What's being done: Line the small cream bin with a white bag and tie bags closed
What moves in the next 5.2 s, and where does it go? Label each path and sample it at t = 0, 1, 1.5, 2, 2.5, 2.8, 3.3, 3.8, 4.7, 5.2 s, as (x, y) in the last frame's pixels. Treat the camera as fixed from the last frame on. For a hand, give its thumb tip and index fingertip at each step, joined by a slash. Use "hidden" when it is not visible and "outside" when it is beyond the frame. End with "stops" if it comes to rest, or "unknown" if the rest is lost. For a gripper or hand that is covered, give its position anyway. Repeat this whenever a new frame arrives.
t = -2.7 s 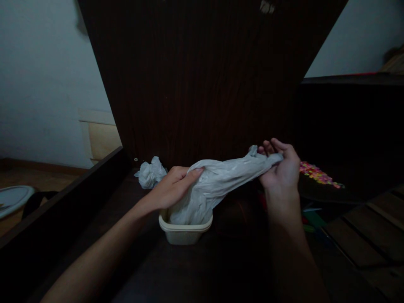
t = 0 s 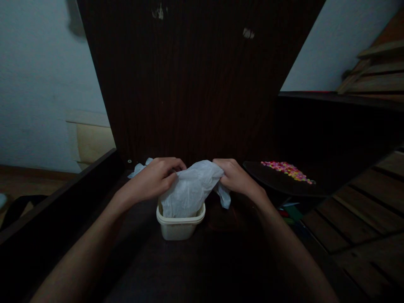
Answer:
filled white plastic bag: (191, 190) (187, 201) (188, 198) (183, 202) (181, 202) (181, 205) (182, 196) (194, 192) (192, 163) (188, 186)
left hand: (174, 176)/(187, 173) (202, 183)/(207, 188) (202, 185)/(204, 182) (217, 178)/(217, 178) (215, 178)/(213, 182) (208, 177)/(209, 181) (202, 167)/(201, 165) (198, 153)/(188, 165) (193, 184)/(206, 177) (182, 185)/(193, 185)
right hand: (218, 174)/(216, 178) (221, 169)/(226, 173) (233, 165)/(231, 171) (223, 171)/(223, 176) (218, 174)/(216, 171) (212, 181)/(194, 166) (199, 166)/(200, 183) (198, 158)/(193, 159) (201, 163)/(204, 158) (204, 176)/(205, 154)

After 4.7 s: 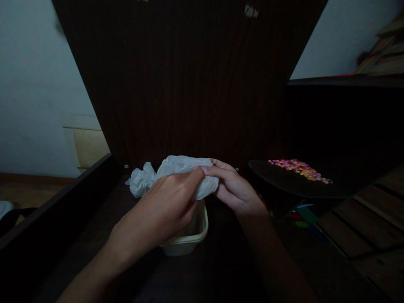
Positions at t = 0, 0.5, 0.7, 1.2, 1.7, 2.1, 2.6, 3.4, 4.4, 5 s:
filled white plastic bag: (189, 170) (185, 198) (181, 199) (179, 205) (182, 206) (182, 199) (182, 201) (190, 204) (181, 201) (185, 205)
left hand: (192, 196)/(206, 186) (177, 199)/(191, 198) (170, 180)/(179, 193) (179, 164)/(192, 161) (204, 167)/(207, 169) (194, 173)/(198, 150) (172, 183)/(195, 150) (178, 191)/(192, 182) (186, 163)/(173, 148) (176, 196)/(197, 175)
right hand: (200, 170)/(204, 162) (204, 185)/(206, 158) (206, 193)/(200, 164) (186, 201)/(198, 188) (189, 195)/(196, 191) (199, 189)/(201, 181) (203, 179)/(201, 187) (203, 163)/(208, 159) (194, 195)/(196, 183) (191, 186)/(196, 174)

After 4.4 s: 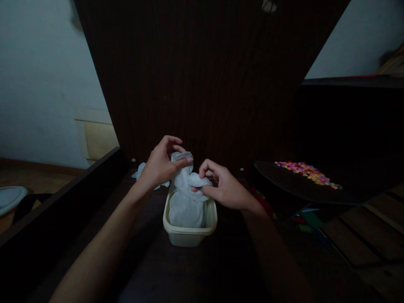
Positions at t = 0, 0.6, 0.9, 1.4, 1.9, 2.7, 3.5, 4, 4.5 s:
left hand: (193, 159)/(181, 144) (182, 191)/(204, 172) (182, 172)/(195, 172) (185, 168)/(192, 157) (187, 185)/(179, 194) (197, 170)/(188, 156) (189, 168)/(173, 160) (202, 180)/(190, 167) (195, 168)/(181, 163)
right hand: (200, 190)/(203, 179) (198, 182)/(202, 170) (197, 183)/(201, 172) (185, 189)/(198, 174) (193, 176)/(202, 173) (195, 183)/(203, 176) (194, 175)/(193, 172) (194, 174)/(194, 172) (193, 183)/(200, 176)

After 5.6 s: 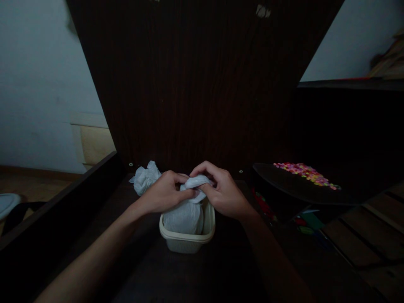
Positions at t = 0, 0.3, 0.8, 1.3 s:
left hand: (198, 192)/(204, 195) (195, 186)/(199, 188) (191, 183)/(195, 184) (194, 184)/(187, 173)

